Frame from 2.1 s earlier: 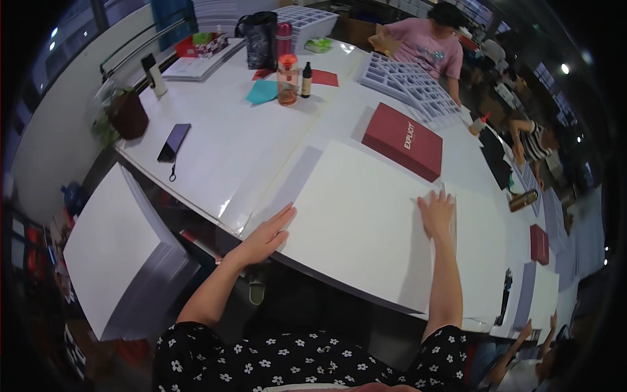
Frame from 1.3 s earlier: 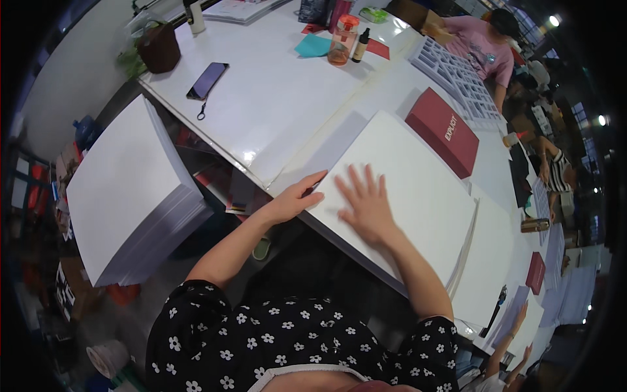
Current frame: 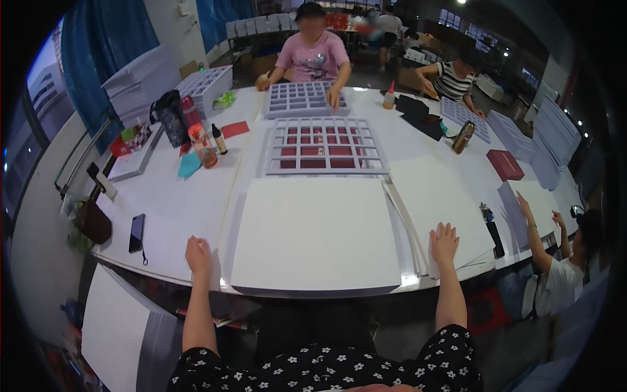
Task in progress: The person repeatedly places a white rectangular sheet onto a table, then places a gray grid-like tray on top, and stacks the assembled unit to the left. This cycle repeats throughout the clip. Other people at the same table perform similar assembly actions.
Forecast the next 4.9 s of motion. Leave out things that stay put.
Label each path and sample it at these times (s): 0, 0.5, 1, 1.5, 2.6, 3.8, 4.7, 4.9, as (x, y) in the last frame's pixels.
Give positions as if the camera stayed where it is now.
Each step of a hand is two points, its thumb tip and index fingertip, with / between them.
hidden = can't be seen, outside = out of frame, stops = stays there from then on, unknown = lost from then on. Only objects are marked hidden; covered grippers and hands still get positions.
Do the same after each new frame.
gray grid tray: (324, 147) (324, 147) (328, 144) (337, 151) (317, 233) stops
left hand: (205, 243)/(199, 238) (220, 248)/(208, 237) (221, 248)/(211, 238) (223, 245)/(212, 235) (213, 257)/(213, 248) (228, 285)/(210, 264) (218, 261)/(206, 249) (218, 262)/(206, 250)
right hand: (432, 232)/(442, 223) (356, 173)/(358, 150) (334, 180)/(315, 152) (338, 205)/(313, 169) (395, 274)/(408, 243) (413, 285)/(416, 275) (446, 271)/(446, 270) (450, 267)/(449, 269)

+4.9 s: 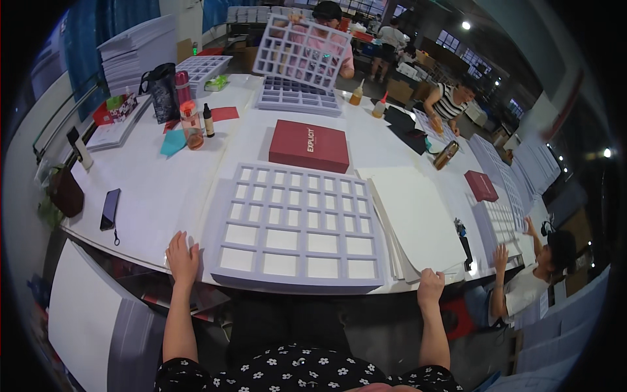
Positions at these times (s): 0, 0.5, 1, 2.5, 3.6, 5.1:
white rectangular sheet: (416, 214) (413, 221) (416, 221) (300, 212) (298, 219) (295, 228)
left hand: (194, 247)/(184, 233) (193, 246)/(181, 232) (191, 245)/(181, 232) (214, 235)/(214, 220) (219, 230)/(220, 217) (220, 237)/(219, 220)
right hand: (425, 275)/(424, 277) (414, 283)/(417, 283) (449, 283)/(450, 285) (382, 268)/(386, 251) (377, 275)/(385, 258) (349, 300)/(354, 281)

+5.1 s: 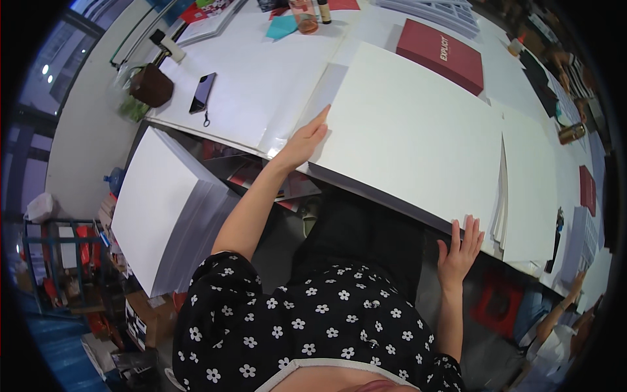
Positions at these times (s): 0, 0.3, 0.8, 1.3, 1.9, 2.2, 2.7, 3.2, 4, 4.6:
left hand: (326, 125)/(328, 107) (325, 127)/(327, 108) (322, 130)/(325, 110) (319, 128)/(320, 106) (320, 130)/(321, 106) (323, 134)/(321, 112) (312, 128)/(307, 113) (315, 125)/(310, 114) (311, 124)/(303, 109) (297, 122)/(296, 110)
right hand: (443, 238)/(457, 220) (442, 237)/(456, 220) (434, 242)/(453, 220) (473, 214)/(486, 201) (479, 130)/(489, 122) (480, 125)/(492, 121) (416, 90)/(430, 75) (360, 78)/(364, 60) (506, 136)/(527, 126) (519, 201)/(529, 204)

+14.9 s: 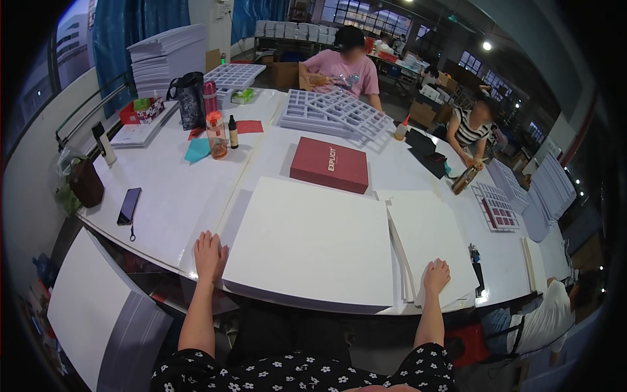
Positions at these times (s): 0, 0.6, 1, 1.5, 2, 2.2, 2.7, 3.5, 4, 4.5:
gray grid tray: (349, 112) (349, 112) (349, 112) (349, 112) (324, 157) (323, 158) (342, 138) (302, 242) (321, 242) (329, 247)
right hand: (432, 263)/(439, 260) (432, 263)/(439, 260) (433, 264)/(441, 261) (434, 239)/(442, 238) (328, 187)/(325, 159) (327, 193)/(318, 162) (345, 179)/(332, 142) (320, 301)/(299, 259) (339, 295)/(350, 255) (376, 319)/(396, 295)

